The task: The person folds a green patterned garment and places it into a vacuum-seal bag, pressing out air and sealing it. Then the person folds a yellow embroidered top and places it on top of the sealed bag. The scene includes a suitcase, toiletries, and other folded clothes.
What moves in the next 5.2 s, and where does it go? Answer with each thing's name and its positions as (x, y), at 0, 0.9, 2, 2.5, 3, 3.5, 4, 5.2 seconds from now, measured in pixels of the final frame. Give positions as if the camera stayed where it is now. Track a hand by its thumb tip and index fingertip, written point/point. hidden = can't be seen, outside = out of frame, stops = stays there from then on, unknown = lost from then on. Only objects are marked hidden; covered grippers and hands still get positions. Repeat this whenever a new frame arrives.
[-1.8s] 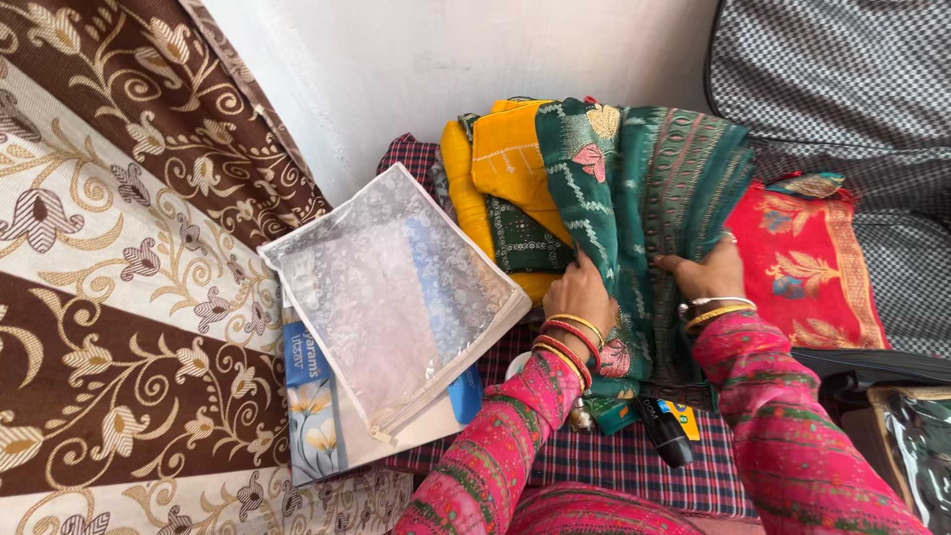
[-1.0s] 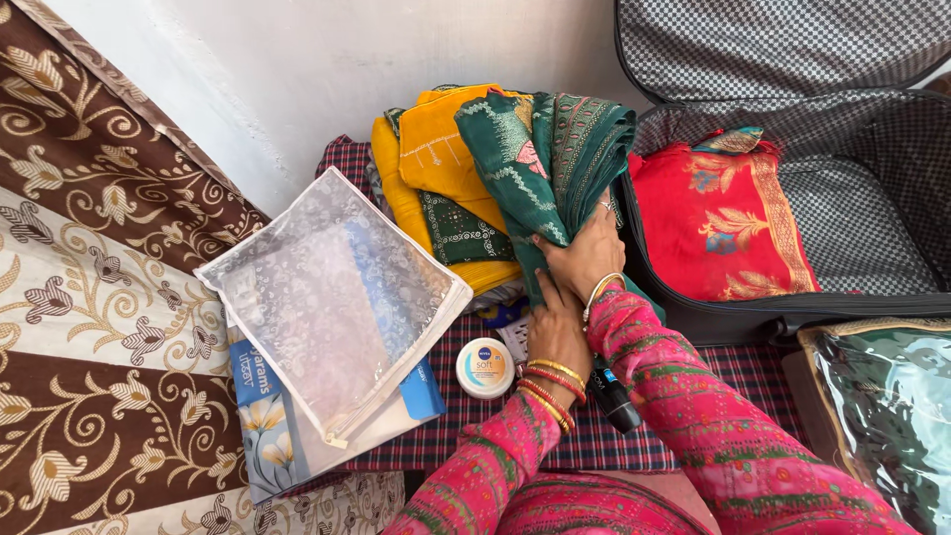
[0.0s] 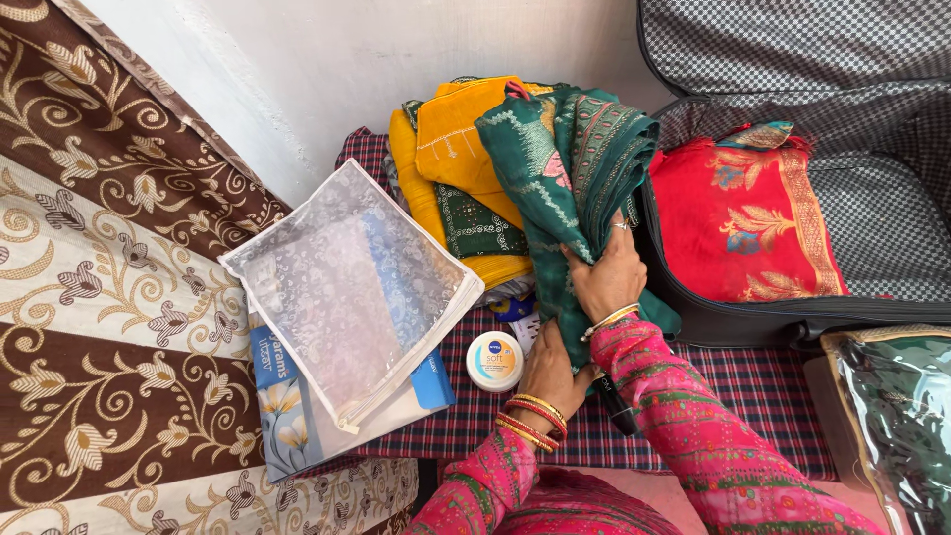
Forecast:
green patterned garment: (576, 208) (479, 312) (412, 355) (364, 349) (362, 296) (346, 265) (282, 255) (307, 270)
clear plastic bag with white trim: (352, 290) (334, 273) (292, 248) (272, 266) (263, 227) (306, 241) (363, 254) (360, 257)
left hand: (596, 366)/(552, 316) (366, 323)/(368, 314) (303, 295)/(313, 277) (331, 291)/(341, 266) (373, 351)/(378, 336) (411, 405)/(410, 403) (327, 318)/(355, 311) (312, 370)/(305, 353)
right hand: (566, 245)/(618, 202) (509, 376)/(519, 331) (445, 429)/(436, 355) (396, 420)/(371, 350) (403, 381)/(406, 341) (375, 327)/(391, 315) (309, 297)/(320, 270) (352, 328)/(347, 251)

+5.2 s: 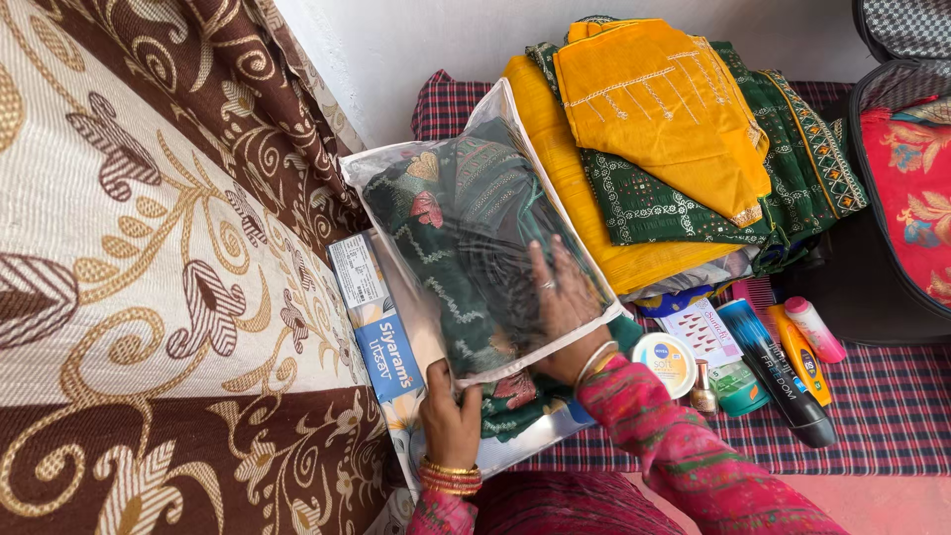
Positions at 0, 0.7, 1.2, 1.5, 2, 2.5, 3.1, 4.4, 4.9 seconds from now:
green patterned garment: (475, 267) (487, 284) (482, 285) (484, 277) (484, 275) (493, 279) (483, 285) (480, 281) (476, 278)
clear plastic bag with white trim: (478, 241) (483, 269) (484, 266) (487, 266) (491, 265) (497, 268) (480, 266) (476, 261) (472, 263)
left hand: (471, 379)/(453, 358) (496, 414)/(469, 388) (498, 410)/(469, 389) (509, 412)/(482, 385) (513, 418)/(486, 395) (508, 422)/(489, 408) (503, 418)/(495, 404) (484, 424)/(472, 414) (487, 429)/(481, 416)
right hand: (530, 333)/(538, 246) (489, 346)/(459, 298) (507, 255)/(501, 209) (484, 224)/(498, 173) (487, 218)/(508, 168) (504, 255)/(538, 190) (436, 270)/(424, 222) (526, 452)/(483, 386) (500, 407)/(466, 366)

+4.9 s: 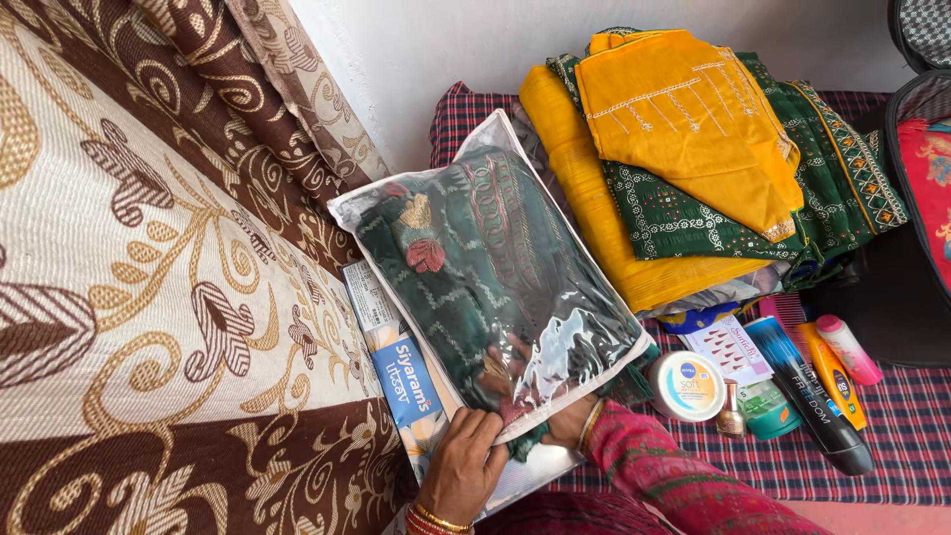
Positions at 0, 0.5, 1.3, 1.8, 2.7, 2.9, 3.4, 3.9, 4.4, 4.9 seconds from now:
green patterned garment: (490, 290) (463, 276) (468, 270) (468, 276) (480, 278) (477, 273) (496, 288) (510, 360) (519, 358) (592, 304)
clear plastic bag with white trim: (487, 275) (463, 264) (468, 259) (467, 269) (483, 273) (480, 268) (499, 284) (513, 356) (523, 354) (602, 303)
left hand: (500, 442)/(494, 429) (506, 436)/(484, 409) (532, 378)/(508, 349) (543, 401)/(517, 376) (556, 379)/(527, 359) (558, 381)/(511, 344) (578, 388)/(487, 353) (551, 475)/(492, 430) (558, 472)/(482, 441) (557, 430)/(540, 388)
right hand: (513, 420)/(479, 378) (532, 431)/(482, 361) (526, 291)/(521, 241) (530, 289)/(525, 244) (479, 231)/(471, 185) (463, 201)/(486, 168) (482, 236)/(516, 180) (521, 306)/(525, 259) (504, 297)/(557, 234) (605, 242)/(688, 171)

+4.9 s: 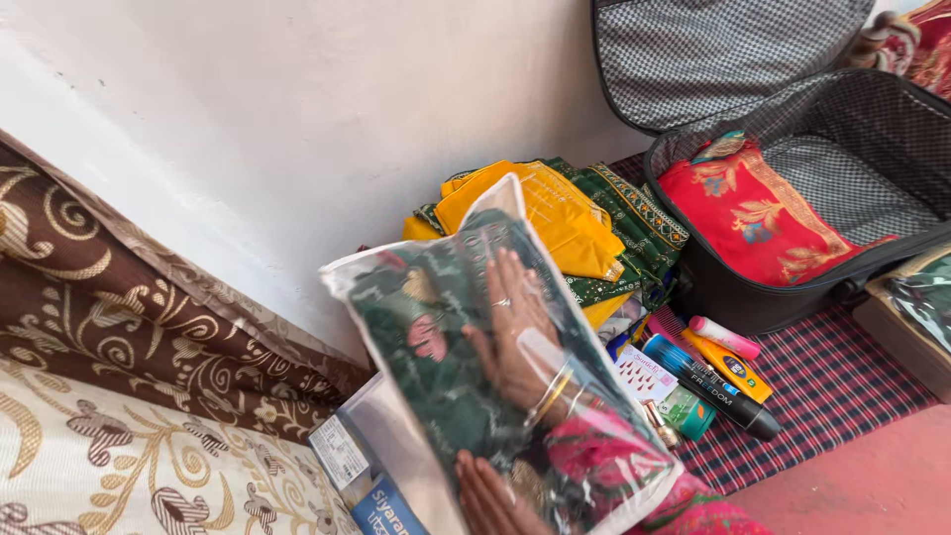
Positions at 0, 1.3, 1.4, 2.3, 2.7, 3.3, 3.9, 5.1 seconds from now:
green patterned garment: (483, 379) (575, 281) (569, 275) (569, 282) (585, 256) (567, 273) (562, 261) (563, 259)
clear plastic bag with white trim: (490, 374) (577, 278) (571, 271) (578, 261) (589, 246) (570, 254) (566, 248) (567, 242)
left hand: (509, 498)/(480, 467) (656, 380)/(631, 350) (621, 390)/(582, 369) (607, 344)/(574, 298) (597, 332)/(572, 289) (585, 319)/(561, 281) (590, 327)/(571, 293) (582, 326)/(560, 294)
right hand: (468, 329)/(494, 259) (555, 199)/(549, 176) (551, 198)/(539, 173) (558, 198)/(550, 168) (544, 237)/(513, 208) (491, 219)/(485, 215) (461, 209)/(474, 193) (557, 191)/(565, 180)

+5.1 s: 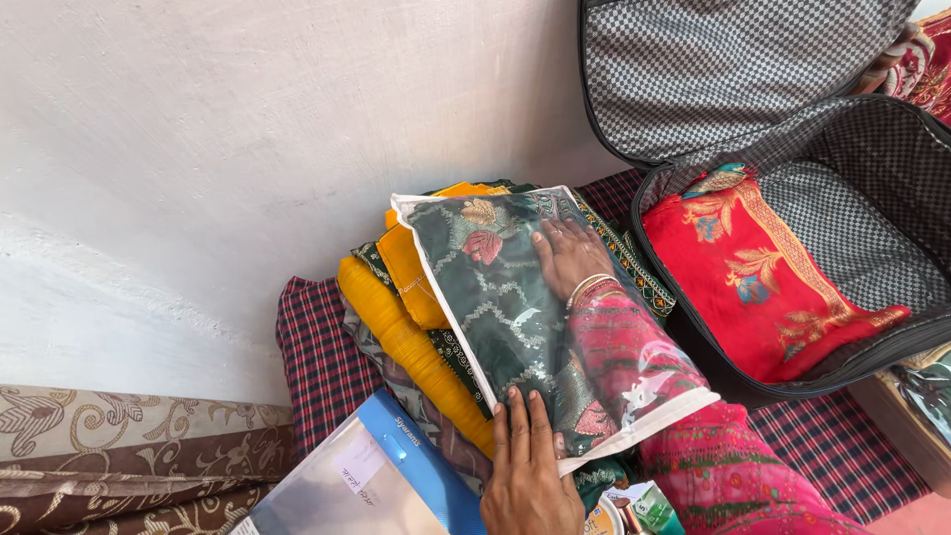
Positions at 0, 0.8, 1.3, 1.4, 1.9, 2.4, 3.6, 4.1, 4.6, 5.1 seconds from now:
clear plastic bag with white trim: (544, 312) (543, 309) (549, 316) (548, 318) (556, 342) (573, 344) (560, 335) (544, 324) (543, 314) (558, 308)
left hand: (555, 441)/(529, 394) (565, 438)/(537, 391) (548, 470)/(531, 409) (552, 470)/(537, 410) (590, 510)/(564, 438) (573, 517)/(557, 483) (516, 499)/(521, 489) (554, 468)/(507, 435) (532, 475)/(523, 473) (559, 450)/(558, 407)
right hand: (536, 237)/(547, 219) (530, 222)/(530, 197) (562, 297)/(586, 248) (559, 298)/(587, 250) (566, 329)/(602, 272) (607, 391)/(600, 335) (537, 440)/(508, 419) (541, 462)/(511, 419) (607, 390)/(586, 352) (619, 385)/(593, 348)

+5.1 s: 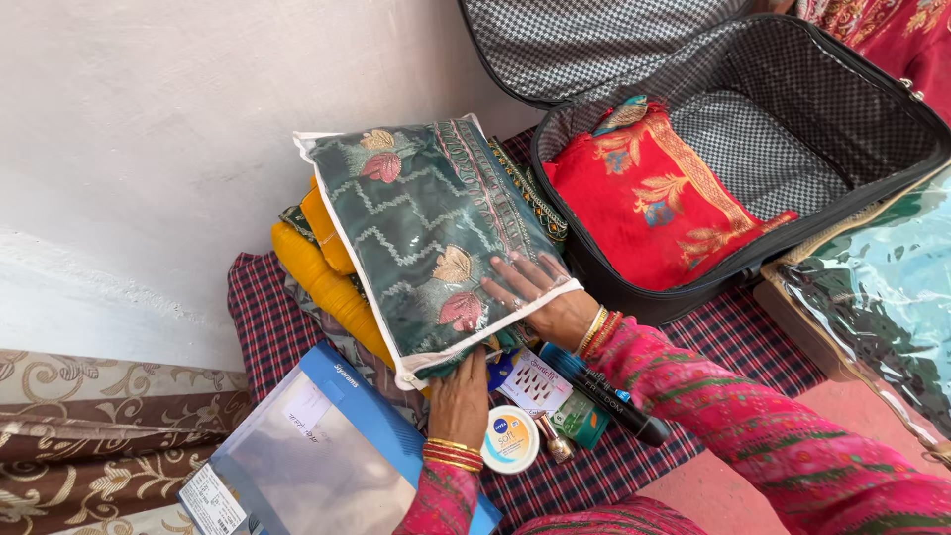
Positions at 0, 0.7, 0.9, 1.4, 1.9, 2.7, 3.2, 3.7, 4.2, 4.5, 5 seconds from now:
green patterned garment: (438, 250) (443, 242) (438, 241) (445, 233) (445, 233) (452, 240) (447, 235) (453, 224) (446, 221) (444, 225) (440, 212)
clear plastic bag with white trim: (438, 244) (443, 230) (443, 230) (443, 230) (443, 230) (443, 230) (449, 226) (451, 215) (440, 212) (437, 215) (430, 206)
left hand: (476, 379)/(475, 342) (487, 369)/(492, 359) (484, 359)/(484, 355) (475, 349)/(475, 345) (465, 337)/(464, 338) (471, 339)/(483, 335) (432, 316)/(435, 314) (390, 314)/(402, 312) (403, 307)/(414, 301) (422, 335)/(400, 364) (440, 323)/(443, 294)
right hand: (516, 313)/(485, 281) (541, 381)/(513, 361) (522, 370)/(506, 354) (507, 368)/(501, 356) (492, 357)/(488, 349) (535, 323)/(535, 328) (518, 279)/(525, 285) (543, 278)/(544, 286) (496, 299)/(503, 306) (469, 291)/(477, 292) (447, 274)/(458, 275)

